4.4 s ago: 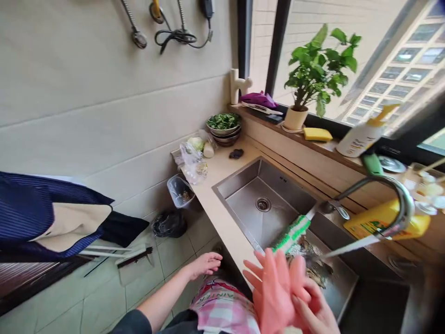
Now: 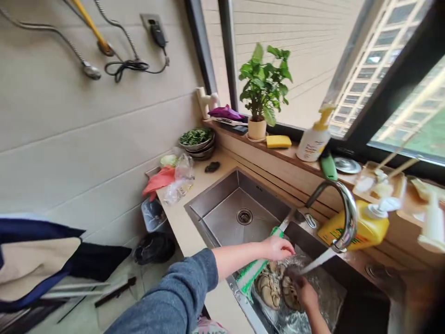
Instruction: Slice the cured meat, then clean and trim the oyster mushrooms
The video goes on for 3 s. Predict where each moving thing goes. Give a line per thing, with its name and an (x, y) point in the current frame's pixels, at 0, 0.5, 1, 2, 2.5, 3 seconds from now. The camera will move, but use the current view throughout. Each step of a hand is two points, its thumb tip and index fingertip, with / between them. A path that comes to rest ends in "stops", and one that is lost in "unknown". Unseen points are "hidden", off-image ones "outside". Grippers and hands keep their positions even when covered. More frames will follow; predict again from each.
steel bowl of leafy greens: (195, 139) (195, 139) (194, 137) (166, 132) (195, 136) (200, 142)
left hand: (289, 256)/(295, 258) (217, 191)/(217, 190) (192, 145)/(193, 146) (152, 141)/(151, 138) (180, 143)/(180, 141) unknown

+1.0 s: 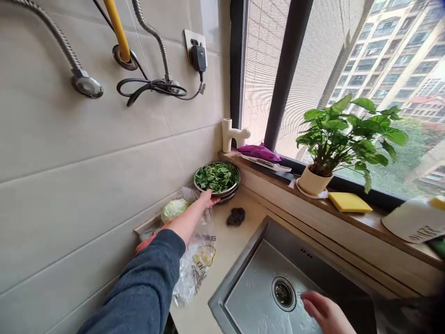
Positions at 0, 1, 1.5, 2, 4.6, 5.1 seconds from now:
steel bowl of leafy greens: (216, 178) (184, 171) (217, 176) (233, 188) stops
left hand: (213, 189)/(214, 190) (163, 190)/(164, 187) (199, 188)/(201, 186) unknown

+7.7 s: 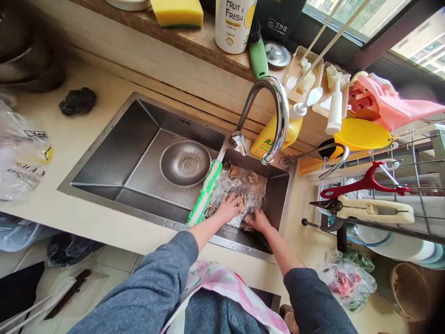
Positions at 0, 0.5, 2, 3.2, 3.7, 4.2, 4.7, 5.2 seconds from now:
small oyster mushroom cluster: (249, 223) (242, 226) (245, 232) (243, 233) (248, 232) (248, 236) (237, 240) (235, 238)
kitchen shears with cream handles: (363, 210) (363, 210) (363, 210) (363, 210) (363, 210) (363, 210) (363, 206) (326, 213)
left hand: (236, 215)/(243, 213) (233, 220)/(232, 217) (235, 226)/(245, 219) (246, 230)/(238, 202) (248, 230)/(238, 195) (248, 241)/(252, 217) (240, 235)/(242, 215) (239, 233)/(240, 215)
right hand: (246, 218)/(250, 205) (241, 209)/(241, 209) (241, 232)/(245, 222) (247, 228)/(245, 231) (251, 229)/(248, 223) (251, 227)/(249, 226) (354, 206)/(347, 203) (340, 224)/(343, 214)

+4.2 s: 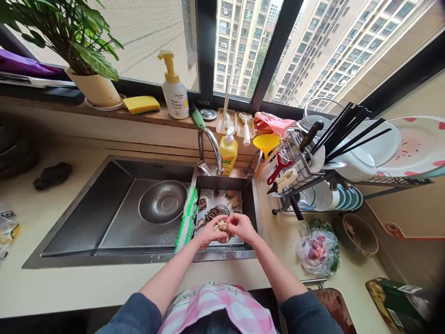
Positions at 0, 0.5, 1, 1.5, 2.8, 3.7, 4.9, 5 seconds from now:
small oyster mushroom cluster: (222, 228) (217, 234) (214, 231) (213, 227) (226, 245) outside outside outside
kitchen shears with cream handles: (284, 181) (284, 180) (261, 190) (242, 227) (249, 224) outside outside outside
left hand: (226, 236)/(228, 219) (219, 234)/(219, 221) (216, 231)/(216, 220) (218, 227)/(214, 217) (230, 243)/(231, 229) outside outside outside
right hand: (227, 226)/(225, 226) (277, 180)/(276, 181) (264, 190)/(267, 185) (240, 234)/(243, 234) (258, 227)/(255, 222) outside outside outside

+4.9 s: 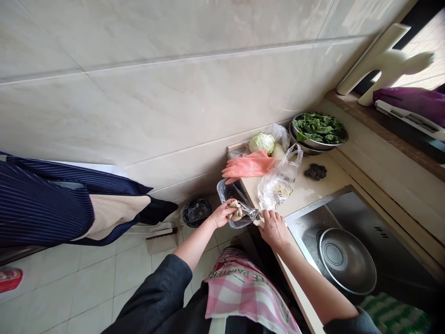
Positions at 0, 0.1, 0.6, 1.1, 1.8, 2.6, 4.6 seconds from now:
small oyster mushroom cluster: (236, 211) (236, 212) (238, 214) (236, 215) (233, 218) outside outside
kitchen shears with cream handles: (255, 216) (255, 217) (256, 217) (254, 217) (251, 218) hidden outside
left hand: (238, 210)/(236, 202) (237, 210)/(235, 203) (240, 211)/(240, 205) (239, 211)/(238, 207) (238, 215)/(238, 212) outside/(393, 322) outside
right hand: (261, 225)/(263, 216) (260, 226)/(263, 217) (263, 225)/(265, 217) (258, 223)/(262, 217) (251, 222)/(257, 219) unknown

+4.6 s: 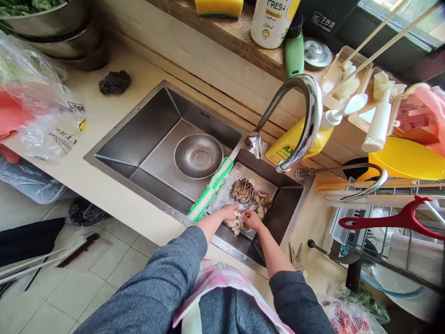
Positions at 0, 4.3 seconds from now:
left hand: (233, 220)/(237, 214) (237, 211)/(236, 212)

